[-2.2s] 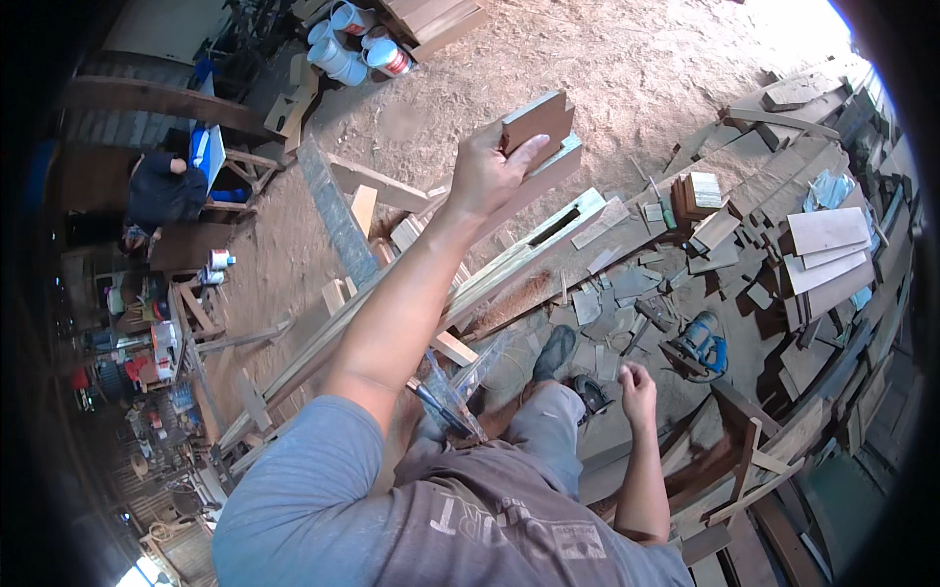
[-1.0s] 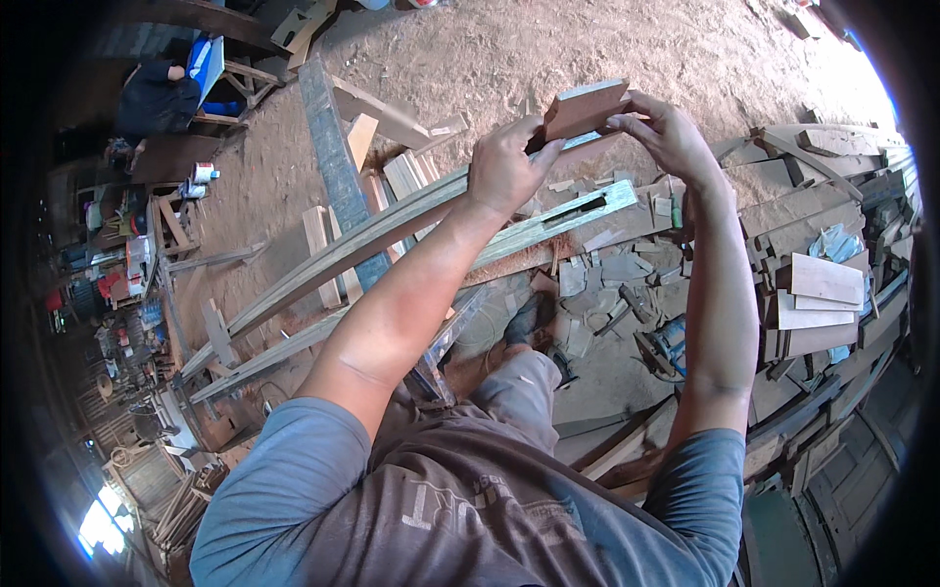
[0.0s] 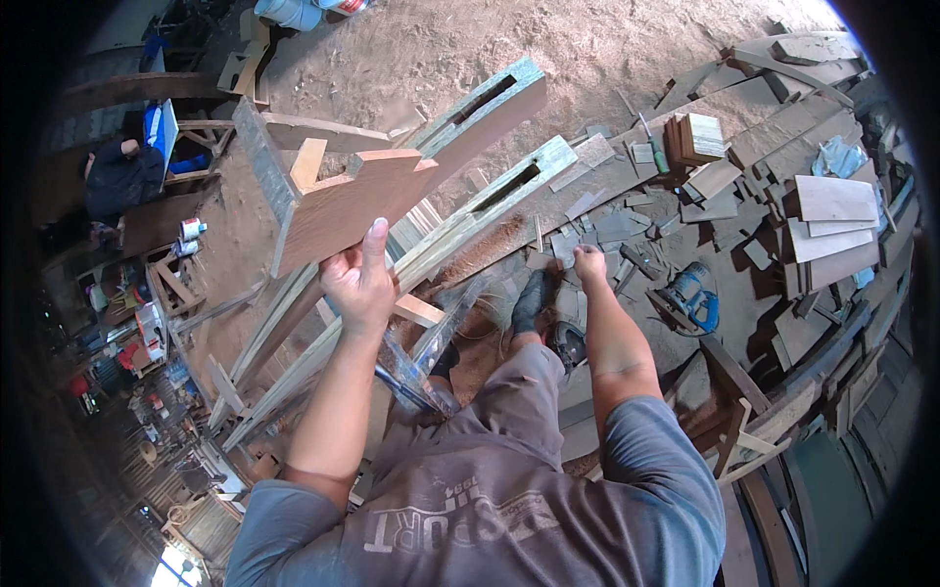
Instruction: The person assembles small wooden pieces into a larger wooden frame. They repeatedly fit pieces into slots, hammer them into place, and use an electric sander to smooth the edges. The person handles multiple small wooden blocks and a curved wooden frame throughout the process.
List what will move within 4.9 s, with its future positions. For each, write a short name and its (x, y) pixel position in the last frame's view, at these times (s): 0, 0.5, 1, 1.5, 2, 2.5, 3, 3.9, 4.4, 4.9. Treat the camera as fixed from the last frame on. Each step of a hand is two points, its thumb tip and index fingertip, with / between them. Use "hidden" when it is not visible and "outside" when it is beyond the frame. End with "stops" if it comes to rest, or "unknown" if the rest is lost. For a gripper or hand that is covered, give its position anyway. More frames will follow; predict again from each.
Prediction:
notched wooden board: (350, 205) (401, 194) (400, 167) (268, 363) (244, 413) (253, 410) (211, 390) (209, 411) (201, 418) (210, 432)
narrow broken wooden strip: hidden hidden hidden hidden hidden (408, 306) (202, 427) (216, 401) (221, 435) (230, 433)
left hand: (376, 227)/(354, 206) (405, 222)/(404, 209) (403, 208)/(404, 192) (264, 378)/(262, 352) (218, 408)/(232, 389) (228, 396)/(240, 392) (190, 392)/(202, 368) (188, 410)/(190, 385) (180, 415)/(181, 395) (190, 428)/(191, 410)
right hand: (574, 248)/(579, 246) (570, 216)/(584, 193) (549, 294)/(558, 301) (590, 317)/(600, 314) (506, 321)/(512, 310) (410, 346)/(419, 320) (220, 447)/(221, 432) (222, 421)/(225, 394) (210, 440)/(217, 422) (216, 435)/(220, 411)

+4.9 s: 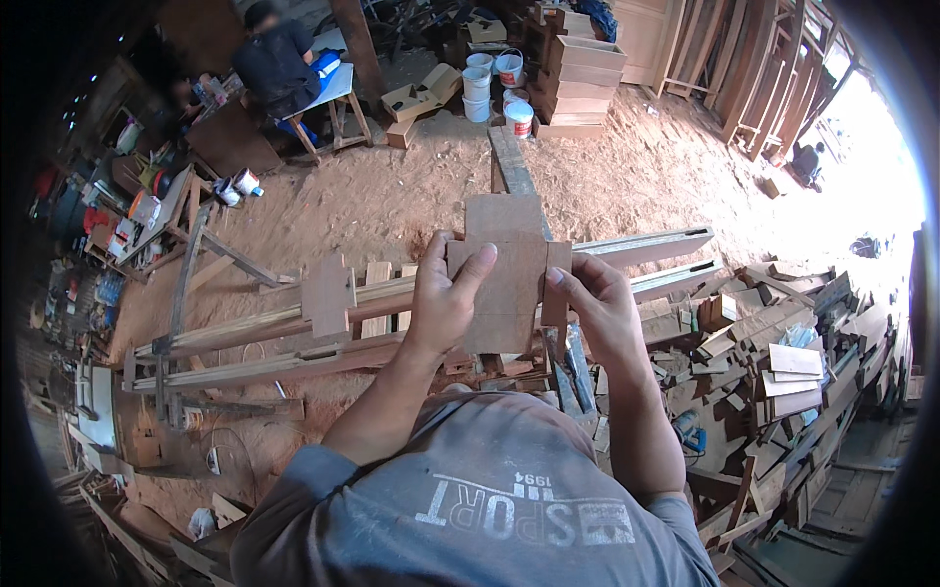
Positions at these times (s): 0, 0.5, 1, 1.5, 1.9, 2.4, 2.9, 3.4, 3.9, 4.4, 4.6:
notched wooden board: (501, 273) (503, 281) (489, 282) (494, 279) (495, 285) (484, 286) (510, 293) (511, 292) (503, 296) (500, 300) (498, 302)
narrow broken wooden strip: (557, 285) (560, 293) (544, 301) (549, 292) (547, 299) (563, 308) (563, 308) (563, 302) (554, 305) stops
left hand: (490, 245)/(484, 238) (495, 263)/(475, 252) (487, 260)/(468, 247) (491, 251)/(475, 241) (487, 255)/(474, 241) (469, 258)/(467, 245) (498, 268)/(486, 249) (506, 270)/(493, 255) (495, 273)/(482, 260) (492, 280)/(475, 266) (491, 282)/(473, 268)
right hand: (555, 271)/(547, 264) (554, 285)/(547, 277) (535, 286)/(531, 283) (540, 272)/(535, 283) (538, 298)/(531, 283) (564, 313)/(559, 272) (564, 300)/(551, 290) (561, 296)/(548, 294) (550, 298)/(541, 300) stops

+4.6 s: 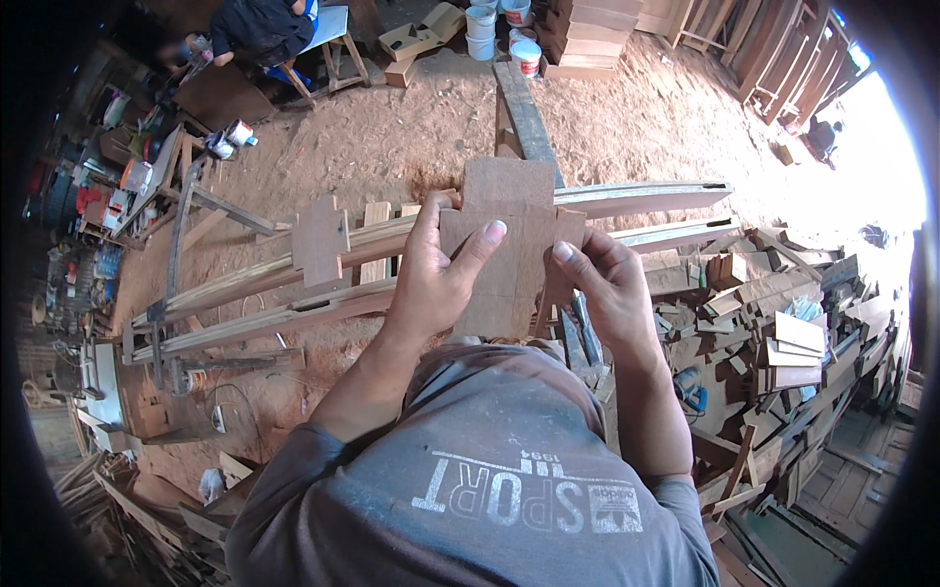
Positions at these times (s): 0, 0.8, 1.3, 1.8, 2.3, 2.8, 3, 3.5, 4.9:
notched wooden board: (505, 247) (512, 268) (521, 269) (516, 266) (518, 265) (522, 266) (528, 265) (542, 261) (520, 270)
narrow broken wooden strip: (566, 254) (565, 281) (570, 293) (571, 285) (574, 284) (576, 280) (580, 281) (593, 272) (568, 272)
left hand: (498, 224)/(477, 208) (508, 243)/(492, 231) (529, 278)/(497, 236) (527, 268)/(498, 235) (534, 263)/(505, 228) (540, 257)/(514, 223) (544, 256)/(519, 222) (555, 247)/(534, 217) (529, 251)/(513, 229)
right hand: (562, 245)/(548, 241) (560, 274)/(553, 272) (564, 282)/(554, 275) (565, 278)/(558, 273) (570, 278)/(563, 272) (567, 274)/(560, 281) (570, 272)/(564, 281) (580, 265)/(577, 275) (557, 266)/(554, 282)

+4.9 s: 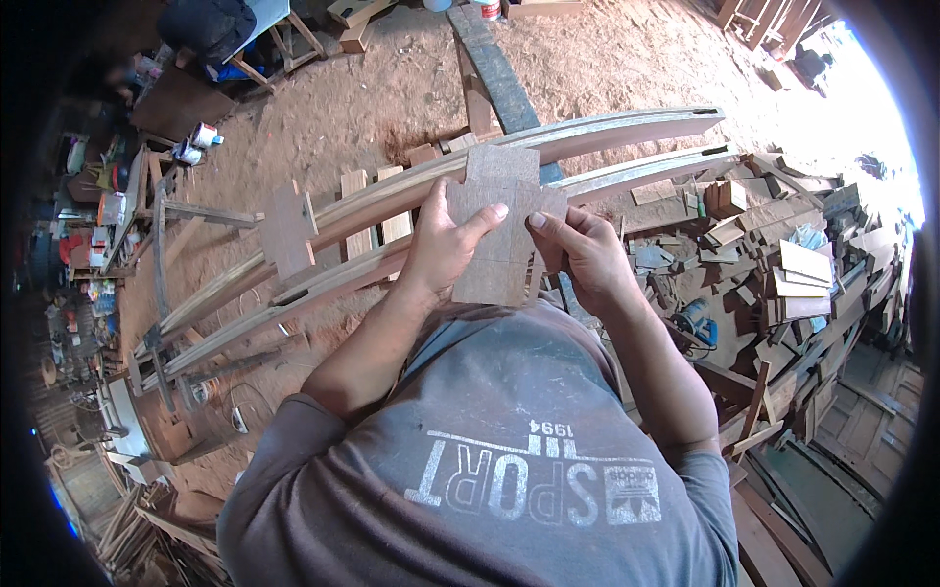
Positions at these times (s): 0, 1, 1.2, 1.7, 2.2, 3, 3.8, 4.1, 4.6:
notched wooden board: (496, 225) (513, 217) (518, 216) (528, 219) (554, 225) (599, 219) (571, 196) (563, 200) (582, 203)
narrow broken wooden strip: (551, 220) (567, 213) (571, 212) (575, 235) (590, 249) (626, 246) (643, 273) (645, 295) hidden
left hand: (502, 204)/(483, 180) (516, 196)/(497, 166) (519, 195)/(498, 162) (532, 212)/(509, 176) (552, 230)/(532, 183) (563, 205)/(575, 182) (548, 177)/(545, 162) (542, 174)/(555, 173) (555, 175)/(570, 181)
right hand: (537, 216)/(536, 233) (552, 210)/(548, 219) (555, 209)/(550, 217) (564, 226)/(556, 212) (581, 237)/(575, 224) (627, 231)/(611, 227) (664, 247)/(651, 244) (672, 287)/(660, 283) (778, 316)/(750, 260)

